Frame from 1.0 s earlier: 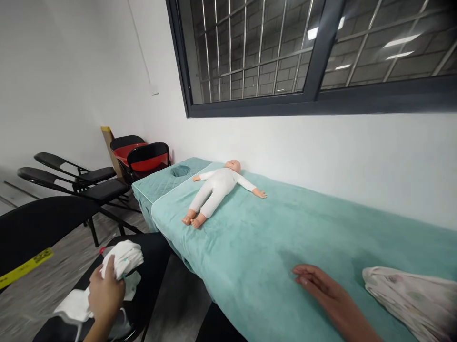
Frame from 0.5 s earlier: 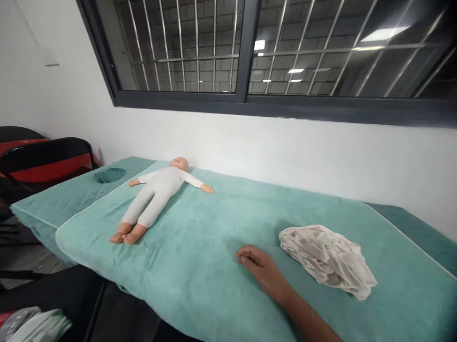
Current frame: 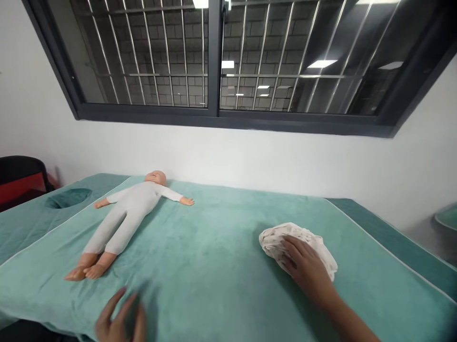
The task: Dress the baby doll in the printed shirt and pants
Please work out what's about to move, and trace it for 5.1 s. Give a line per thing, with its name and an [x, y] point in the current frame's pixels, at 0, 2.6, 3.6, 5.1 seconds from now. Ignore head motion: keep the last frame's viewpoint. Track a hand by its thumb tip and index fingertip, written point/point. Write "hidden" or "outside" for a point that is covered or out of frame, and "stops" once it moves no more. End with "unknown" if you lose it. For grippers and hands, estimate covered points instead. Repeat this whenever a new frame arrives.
printed baby shirt: [277, 245] [261, 234] [214, 256] [224, 231]
printed baby pants: [314, 249] [337, 263] [333, 266] [333, 266]
left hand: [142, 302]/[139, 294] [242, 221]/[236, 213] [193, 187]/[205, 182] [183, 192]/[193, 189]
right hand: [284, 256]/[280, 243] [331, 238]/[335, 222] [241, 236]/[238, 233] [275, 207]/[265, 208]

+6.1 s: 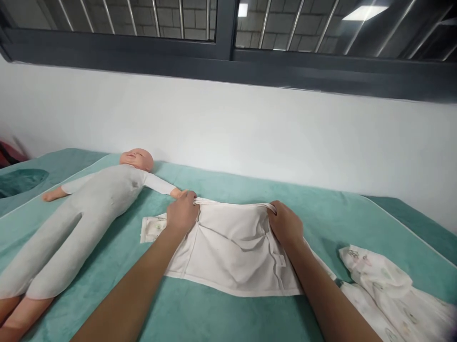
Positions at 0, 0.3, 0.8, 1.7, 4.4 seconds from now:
baby doll: [104, 195] [104, 195] [104, 195] [104, 195] [117, 186]
printed baby shirt: [232, 247] [231, 240] [228, 243] [227, 233] [195, 250]
left hand: [193, 204]/[194, 198] [193, 203]/[192, 192] [219, 221]/[218, 214] [218, 217]/[216, 204] [65, 183]/[91, 189]
right hand: [271, 209]/[270, 210] [273, 206]/[269, 205] [239, 220]/[242, 213] [240, 216]/[244, 204] [123, 151]/[123, 160]

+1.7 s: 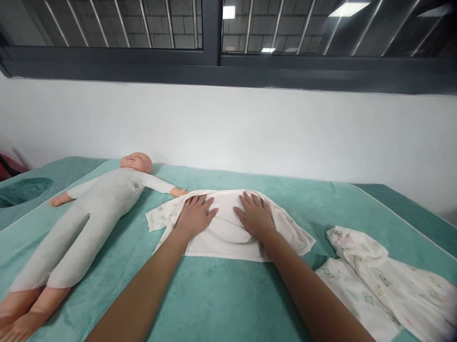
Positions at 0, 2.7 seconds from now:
baby doll: [110, 196] [119, 187]
printed baby shirt: [226, 225] [196, 239]
left hand: [216, 210]/[214, 199] [75, 185]/[97, 190]
right hand: [236, 208]/[240, 197] [124, 154]/[125, 163]

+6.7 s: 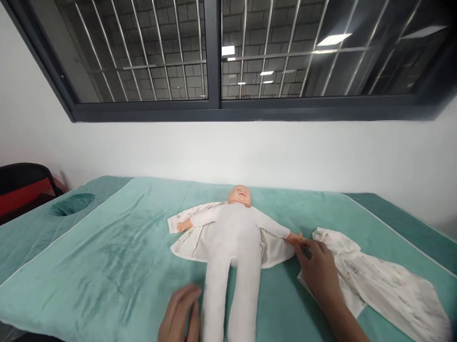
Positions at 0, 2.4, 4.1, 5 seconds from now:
baby doll: [235, 230] [216, 214] [227, 221] [226, 222]
printed baby shirt: [204, 242] [267, 230] [249, 223] [211, 238]
right hand: [296, 246]/[296, 244] [291, 203]/[284, 203] [255, 222]/[265, 232] [195, 207]/[194, 203]

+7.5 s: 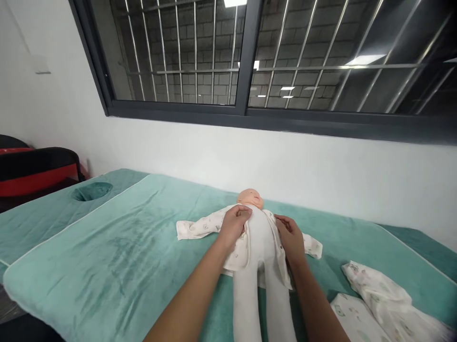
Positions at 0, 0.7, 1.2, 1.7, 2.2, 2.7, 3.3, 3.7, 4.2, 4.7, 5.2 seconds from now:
printed baby shirt: [241, 245] [248, 236] [249, 244] [247, 247] [248, 245] [247, 247] [248, 246] stops
left hand: [253, 212]/[252, 214] [250, 266]/[250, 256] [236, 252]/[239, 259] [200, 224]/[207, 215] unknown
right hand: [277, 220]/[276, 218] [264, 226]/[268, 232] [266, 221]/[259, 220] [259, 229]/[251, 220] [259, 227]/[255, 215] [256, 228]/[254, 213] [259, 224]/[256, 214] [260, 224]/[254, 220] [255, 229]/[252, 216] [257, 239]/[256, 222] outside/[331, 322]

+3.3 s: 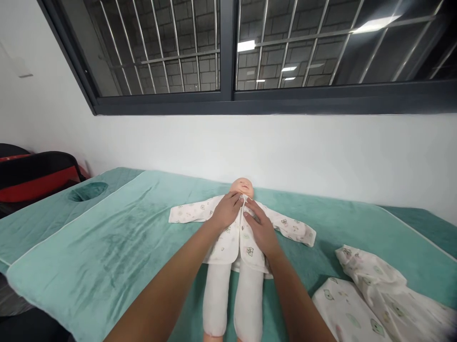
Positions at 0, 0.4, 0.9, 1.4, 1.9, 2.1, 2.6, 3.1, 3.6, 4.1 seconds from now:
left hand: [242, 198]/[246, 199] [232, 197]/[237, 195] [230, 212]/[233, 202] [219, 218]/[224, 211] [207, 244]/[213, 233] [206, 245]/[212, 235] [202, 238]/[208, 234] [191, 231]/[193, 221] [167, 223]/[173, 210] [170, 220]/[175, 216]
right hand: [245, 213]/[243, 203] [246, 213]/[241, 209] [241, 218]/[238, 206] [242, 228]/[242, 211] [323, 334]/[314, 306] [329, 286]/[328, 271] [313, 228]/[316, 232] [318, 227]/[326, 224] [314, 230]/[317, 227] [316, 232]/[315, 222]

